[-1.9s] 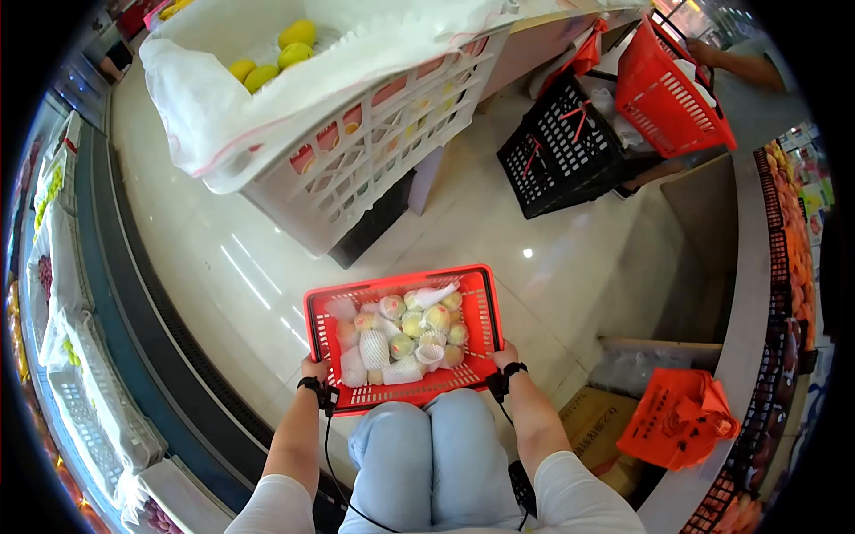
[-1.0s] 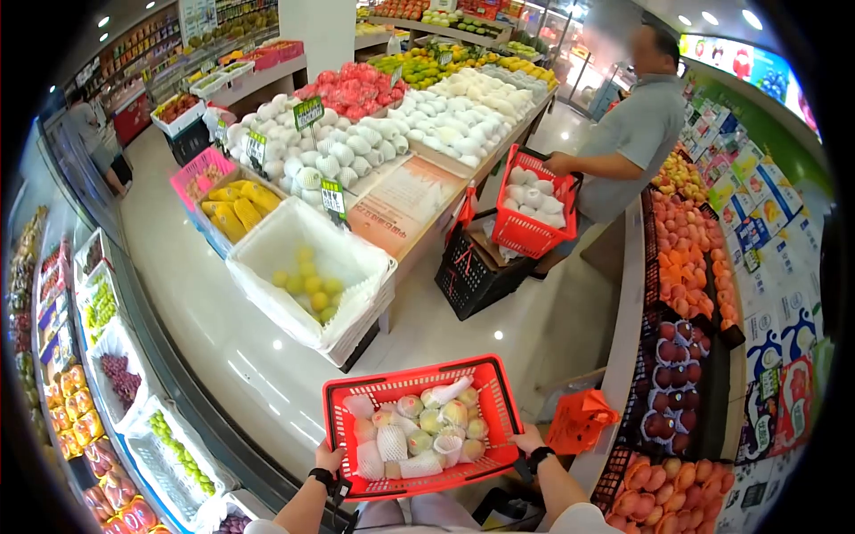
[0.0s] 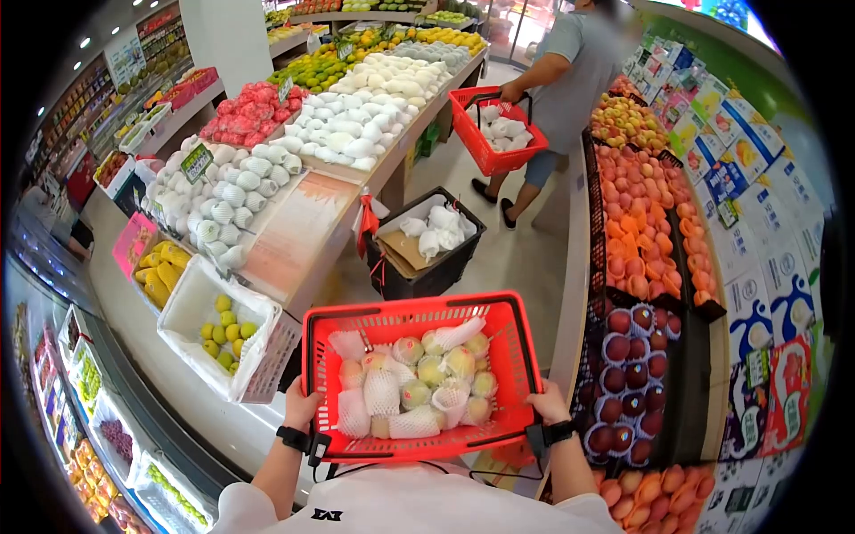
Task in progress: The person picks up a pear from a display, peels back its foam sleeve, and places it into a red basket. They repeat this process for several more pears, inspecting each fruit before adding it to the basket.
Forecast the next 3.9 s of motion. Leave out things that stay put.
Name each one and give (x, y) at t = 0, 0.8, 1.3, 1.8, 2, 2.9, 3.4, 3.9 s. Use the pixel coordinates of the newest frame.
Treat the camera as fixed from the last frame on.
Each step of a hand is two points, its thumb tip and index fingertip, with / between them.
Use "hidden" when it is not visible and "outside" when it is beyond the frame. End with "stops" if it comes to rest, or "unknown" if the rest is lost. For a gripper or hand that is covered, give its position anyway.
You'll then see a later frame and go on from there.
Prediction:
red plastic shopping basket: (419, 379) (436, 213) (430, 211) (428, 215) (428, 218) (427, 221) (418, 216) (414, 212)
left hand: (322, 393)/(317, 375) (378, 244)/(368, 237) (387, 240)/(375, 238) (385, 245)/(373, 244) (385, 250)/(373, 249) (385, 255)/(373, 255) (398, 261)/(385, 262) (411, 258)/(398, 262)
right hand: (525, 396)/(522, 379) (508, 196)/(501, 190) (489, 193)/(481, 187) (484, 199)/(477, 194) (482, 202)/(474, 196) (484, 201)/(476, 197) (462, 173)/(450, 171) (445, 163)/(434, 163)

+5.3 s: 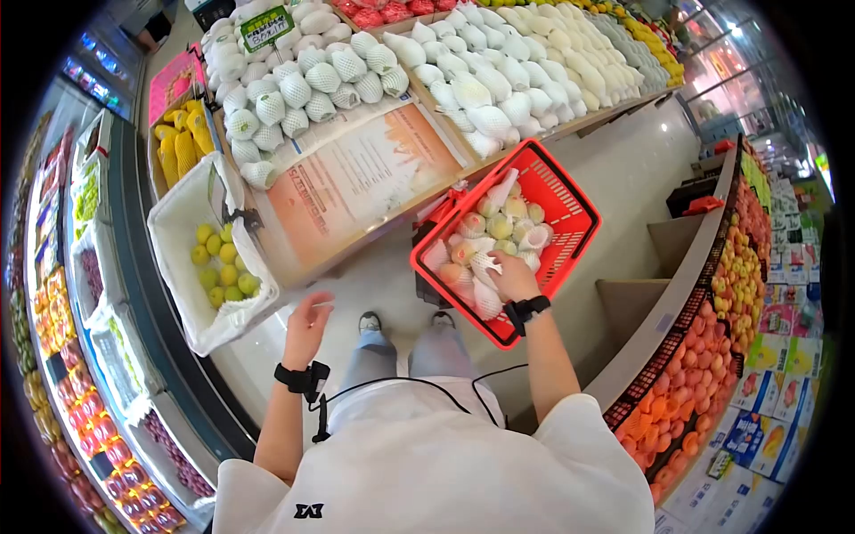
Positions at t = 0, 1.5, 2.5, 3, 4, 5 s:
left hand: (329, 305)/(329, 294) (272, 175)/(271, 182) (264, 166)/(263, 186) (268, 169)/(257, 187) (265, 172)/(259, 187) (291, 181)/(300, 179)
right hand: (488, 266)/(492, 252) (259, 113)/(258, 85) (274, 118)/(257, 110) (261, 118)/(248, 96) (253, 162)/(253, 154) (523, 150)/(519, 146)

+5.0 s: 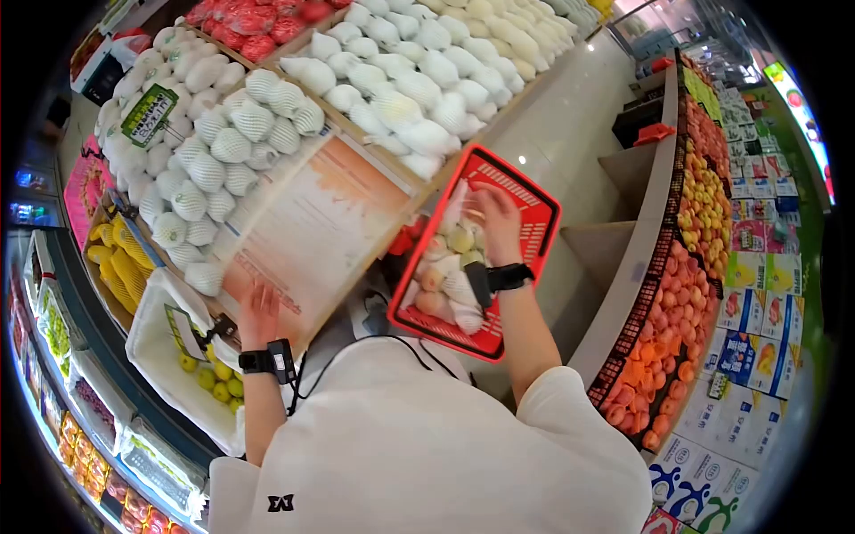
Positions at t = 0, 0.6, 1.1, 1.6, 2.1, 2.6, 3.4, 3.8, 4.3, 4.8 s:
green pear in white foam net: (458, 286) (458, 286) (458, 286) hidden hidden hidden (517, 208) (522, 183) (555, 221) (578, 239)
left hand: (246, 287)/(253, 277) (308, 308)/(306, 293) (318, 301)/(316, 287) (298, 316)/(298, 303) (292, 318)/(289, 305) (285, 325)/(285, 314) (289, 301)/(284, 273) (414, 338)/(421, 212) (530, 321)/(576, 256) (550, 325)/(589, 267)
right hand: (477, 196)/(471, 188) (488, 245)/(504, 226) (505, 246)/(513, 233) (436, 258)/(434, 246) (432, 285)/(443, 268) (441, 283)/(455, 258) (517, 210)/(518, 185) (543, 183)/(507, 136) (572, 218)/(550, 183) (604, 231)/(585, 205)

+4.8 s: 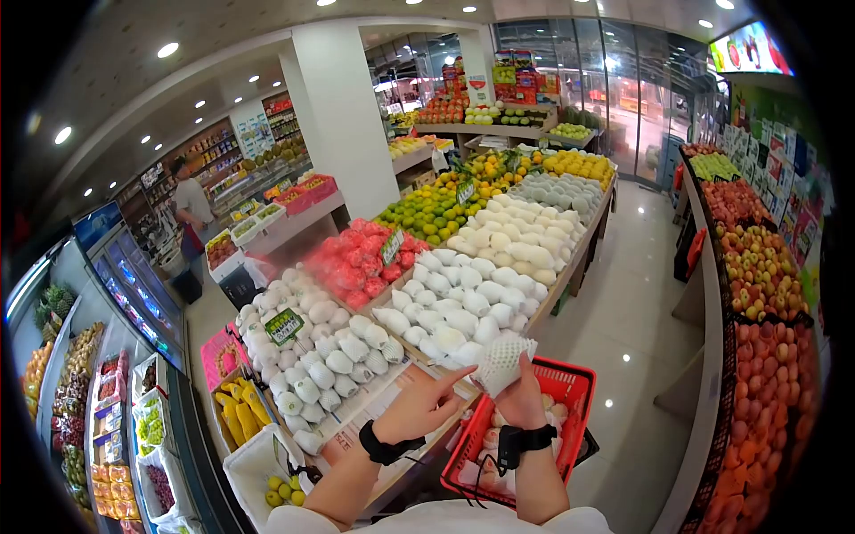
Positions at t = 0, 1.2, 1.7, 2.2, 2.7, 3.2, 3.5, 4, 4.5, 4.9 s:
green pear in white foam net: (505, 364) (526, 372) (456, 386) (300, 404) (296, 405) (327, 427) stops
left hand: (455, 401)/(474, 365) (503, 410)/(495, 375) (421, 417)/(397, 364) (327, 432)/(293, 381) (312, 422)/(286, 410) (316, 470)/(311, 458) (313, 472)/(311, 462) (330, 462)/(333, 449) (400, 463)/(407, 448) (400, 475)/(406, 460)
right hand: (521, 352)/(502, 342) (521, 370)/(544, 355) (484, 372)/(454, 362) (309, 432)/(308, 382) (297, 419)/(313, 396) (324, 430)/(338, 419) (322, 431)/(336, 420) (341, 418)/(351, 403) (537, 422)/(555, 410) (517, 408)/(522, 396)

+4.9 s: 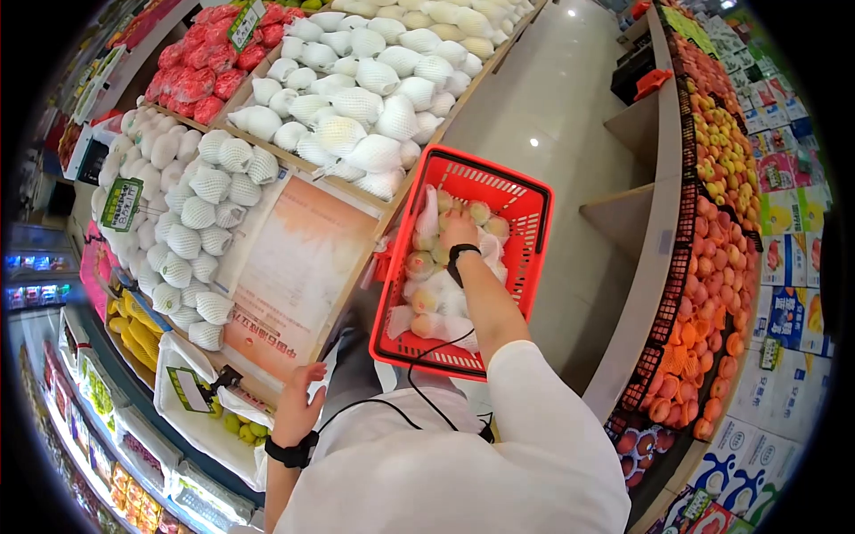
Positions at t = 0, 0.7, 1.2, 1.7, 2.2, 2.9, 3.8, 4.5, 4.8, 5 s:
yellow pear in thin wrapper: (474, 243) (473, 238) (416, 313) (355, 339) (335, 345) (340, 324) (364, 339) (372, 355) (372, 345) (375, 341)
white foam net sleeve: (487, 253) (487, 253) (487, 253) (490, 250) (491, 248) (405, 330) (388, 359) (374, 371) (368, 361) (371, 358)
left hand: (323, 388)/(322, 363) (337, 360)/(335, 332) (427, 353)/(411, 282) (373, 359)/(358, 318) (353, 364)/(329, 323) (363, 354)/(342, 305) (370, 365)/(350, 321) (353, 372)/(344, 342) (333, 354)/(322, 344) (349, 358)/(338, 353)
right hand: (446, 227)/(452, 209) (463, 248)/(476, 225) (434, 314)/(408, 289) (481, 235)/(482, 239) (503, 240)/(504, 241) (403, 340)/(388, 294) (383, 376)/(371, 335) (373, 378)/(361, 335) (368, 360)/(362, 320) (366, 360)/(360, 320)

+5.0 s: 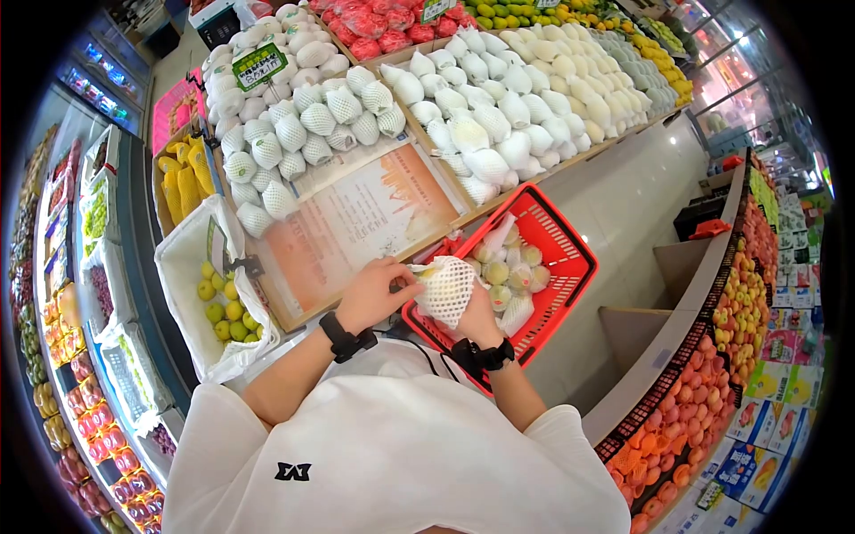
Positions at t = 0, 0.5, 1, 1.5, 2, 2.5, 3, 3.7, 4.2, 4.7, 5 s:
yellow pear in thin wrapper: (442, 287) (442, 293) (436, 296) (423, 284) (371, 250) (327, 239) (310, 241) (298, 200) (307, 182) stops
white foam net sleeve: (446, 290) (446, 295) (439, 299) (425, 286) (373, 251) (328, 240) (311, 241) (299, 200) (308, 182) (299, 180) (301, 183)
left hand: (418, 287)/(408, 279) (424, 299)/(418, 290) (418, 294)/(415, 292) (398, 273)/(396, 275) (330, 237)/(329, 230) (307, 237)/(328, 229) (290, 238)/(296, 230) (269, 197)/(280, 194) (313, 184)/(293, 186) (304, 188)/(282, 188) (295, 201)/(287, 198)
right hand: (429, 296)/(440, 265) (432, 302)/(440, 277) (427, 305)/(436, 283) (420, 293)/(428, 272) (369, 271)/(384, 245) (324, 258)/(339, 228) (308, 257)/(319, 229) (304, 217)/(309, 197) (318, 204)/(321, 188) (315, 198)/(314, 179) (319, 191)/(319, 172)

